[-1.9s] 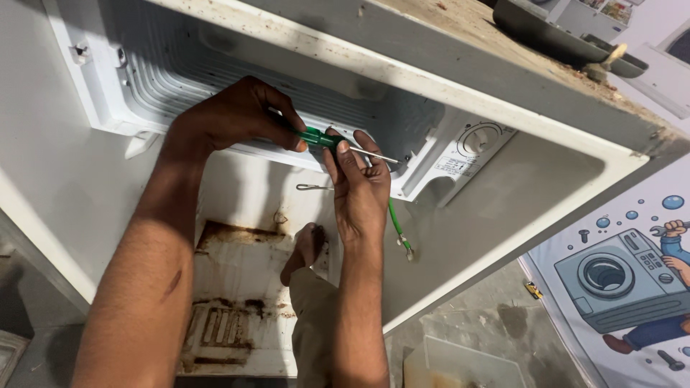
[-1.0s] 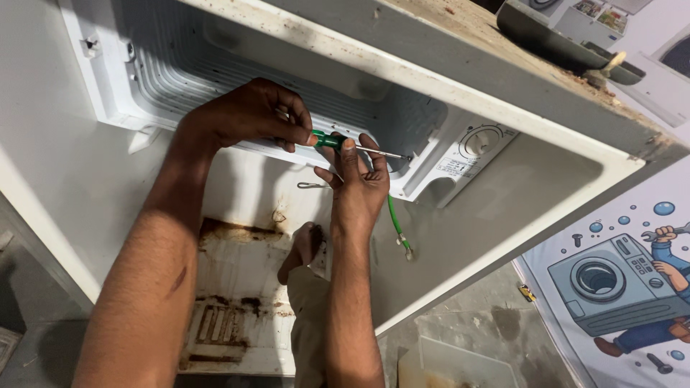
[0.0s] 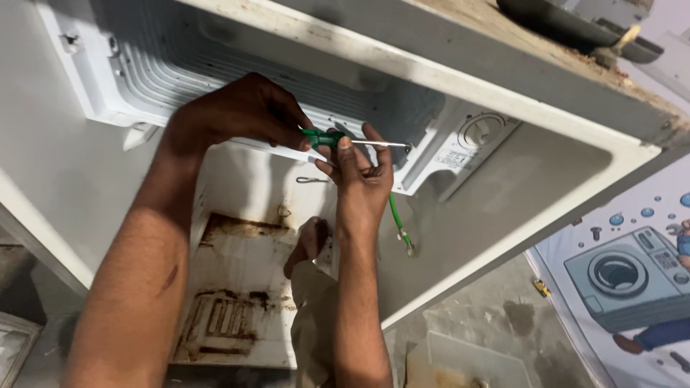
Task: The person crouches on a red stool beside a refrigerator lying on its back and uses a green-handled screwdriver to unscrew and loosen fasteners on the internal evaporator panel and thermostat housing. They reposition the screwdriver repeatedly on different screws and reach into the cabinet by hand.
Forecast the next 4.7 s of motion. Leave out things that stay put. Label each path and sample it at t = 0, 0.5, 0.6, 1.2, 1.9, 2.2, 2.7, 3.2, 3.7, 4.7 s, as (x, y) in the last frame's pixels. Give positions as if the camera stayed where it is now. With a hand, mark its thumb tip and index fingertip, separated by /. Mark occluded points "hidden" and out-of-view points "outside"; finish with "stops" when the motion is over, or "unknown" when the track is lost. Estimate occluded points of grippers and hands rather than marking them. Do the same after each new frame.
left hand: (302, 146)/(308, 132) (300, 147)/(303, 134) (300, 146)/(303, 134) (301, 145)/(303, 131) (305, 104)/(293, 128) (296, 133)/(307, 118) (311, 111)/(293, 136) (305, 146)/(308, 130) (305, 107)/(309, 128) (310, 117)/(308, 126)
right hand: (347, 143)/(364, 128) (342, 144)/(358, 130) (342, 145)/(358, 130) (344, 143)/(357, 132) (342, 136)/(370, 119) (343, 134)/(362, 132) (337, 144)/(366, 120) (336, 132)/(358, 130) (337, 143)/(368, 121) (341, 140)/(370, 123)

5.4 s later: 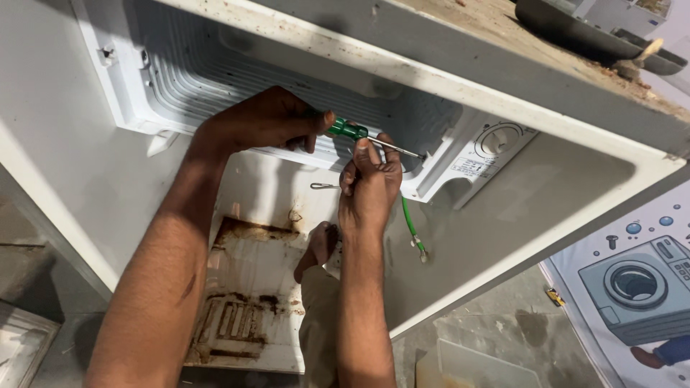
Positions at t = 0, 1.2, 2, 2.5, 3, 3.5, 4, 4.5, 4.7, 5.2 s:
left hand: (332, 120)/(308, 149) (322, 123)/(308, 144) (323, 113)/(298, 143) (320, 128)/(306, 148) (319, 134)/(325, 131) (325, 118)/(309, 141) (324, 129)/(302, 151) (319, 137)/(319, 141) (318, 135)/(321, 136) (325, 116)/(297, 150)
right hand: (364, 139)/(377, 134) (357, 139)/(370, 136) (356, 142)/(377, 128) (354, 137)/(355, 136) (359, 138)/(360, 132) (364, 137)/(361, 137) (360, 137)/(367, 139) (361, 139)/(369, 139) (362, 138)/(369, 137) (362, 138)/(365, 141)

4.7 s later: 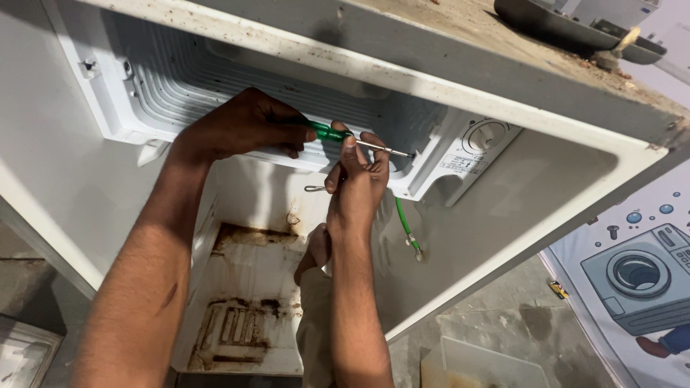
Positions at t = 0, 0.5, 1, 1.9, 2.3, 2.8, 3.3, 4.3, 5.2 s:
left hand: (308, 135)/(312, 137) (314, 116)/(288, 152) (305, 144)/(308, 131) (304, 138)/(306, 131) (307, 148)/(313, 128) (309, 153)/(310, 141) (307, 145)/(317, 128) (309, 126)/(316, 128) (312, 130)/(309, 139)
right hand: (352, 137)/(360, 135) (352, 137)/(356, 140) (349, 142)/(360, 139) (348, 141)/(359, 139) (344, 138)/(354, 143) (340, 144)/(351, 141) (346, 140)/(344, 143) (352, 136)/(343, 136) (349, 136)/(346, 133)

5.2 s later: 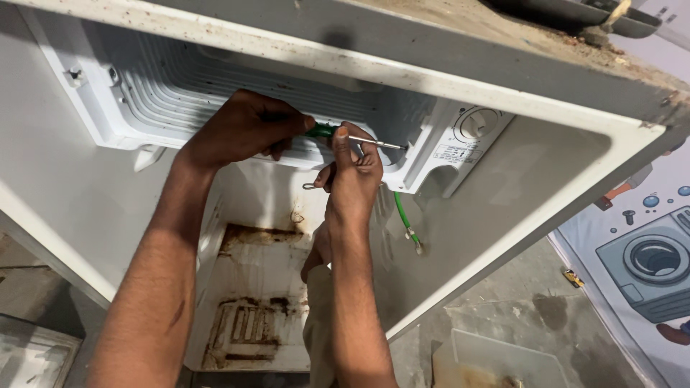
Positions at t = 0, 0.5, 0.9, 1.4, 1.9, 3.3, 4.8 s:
left hand: (305, 125)/(303, 134) (304, 137)/(308, 125) (298, 143)/(309, 123) (304, 135)/(306, 141) (304, 151)/(313, 131) (303, 131)/(307, 124) (307, 136)/(311, 129)
right hand: (343, 129)/(341, 126) (336, 130)/(343, 124) (339, 134)/(348, 123) (343, 136)/(361, 120) (340, 134)/(354, 125) (342, 136)/(354, 125) (341, 133)/(349, 132)

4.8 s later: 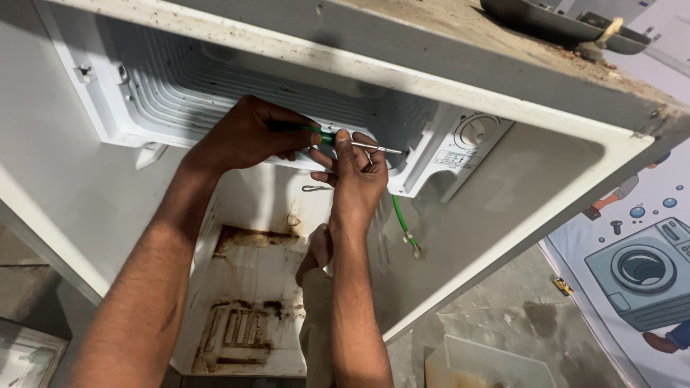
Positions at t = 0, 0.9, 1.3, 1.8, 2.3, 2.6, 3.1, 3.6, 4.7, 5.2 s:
green-handled screwdriver: (331, 139) (335, 145) (298, 217) (283, 243) (288, 241) (291, 242) (291, 238) hidden (319, 246) (345, 230)
left hand: (311, 138)/(314, 131) (300, 125)/(307, 116) (297, 115)/(299, 110) (329, 154)/(330, 134) (346, 148)/(344, 139) (340, 134)/(342, 125) (354, 134)/(359, 125) (408, 124)/(412, 112) (421, 132)/(426, 118) (420, 132)/(424, 120)
right hand: (344, 136)/(351, 136) (344, 147)/(355, 134) (307, 214)/(306, 196) (279, 242)/(282, 230) (284, 240)/(290, 229) (286, 242)/(290, 232) (286, 239)/(289, 231) (287, 246)/(286, 235) (325, 231)/(323, 218) (349, 226)/(353, 213)

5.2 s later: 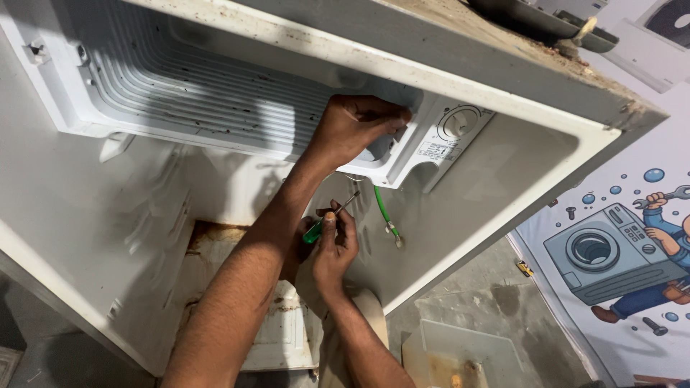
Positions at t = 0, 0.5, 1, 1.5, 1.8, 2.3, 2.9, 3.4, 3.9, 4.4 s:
green-handled screwdriver: (326, 221) (325, 220) (323, 219) (320, 219) (320, 219) (320, 219) (321, 218) (320, 218) (322, 221) (325, 148)
left hand: (400, 123)/(403, 111) (401, 126)/(404, 113) (404, 122)/(403, 116) (403, 124)/(405, 112) (403, 126)/(406, 111) (403, 124)/(405, 113) (403, 123)/(404, 115) (403, 122)/(403, 112) (383, 116)/(390, 95) (326, 119)/(328, 120)
right hand: (329, 218)/(333, 205) (329, 215)/(331, 202) (325, 215)/(328, 203) (323, 215)/(324, 203) (322, 215)/(324, 203) (322, 216)/(323, 204) (322, 215)/(324, 204) (322, 215)/(324, 203) (328, 216)/(329, 203) (350, 147)/(341, 138)

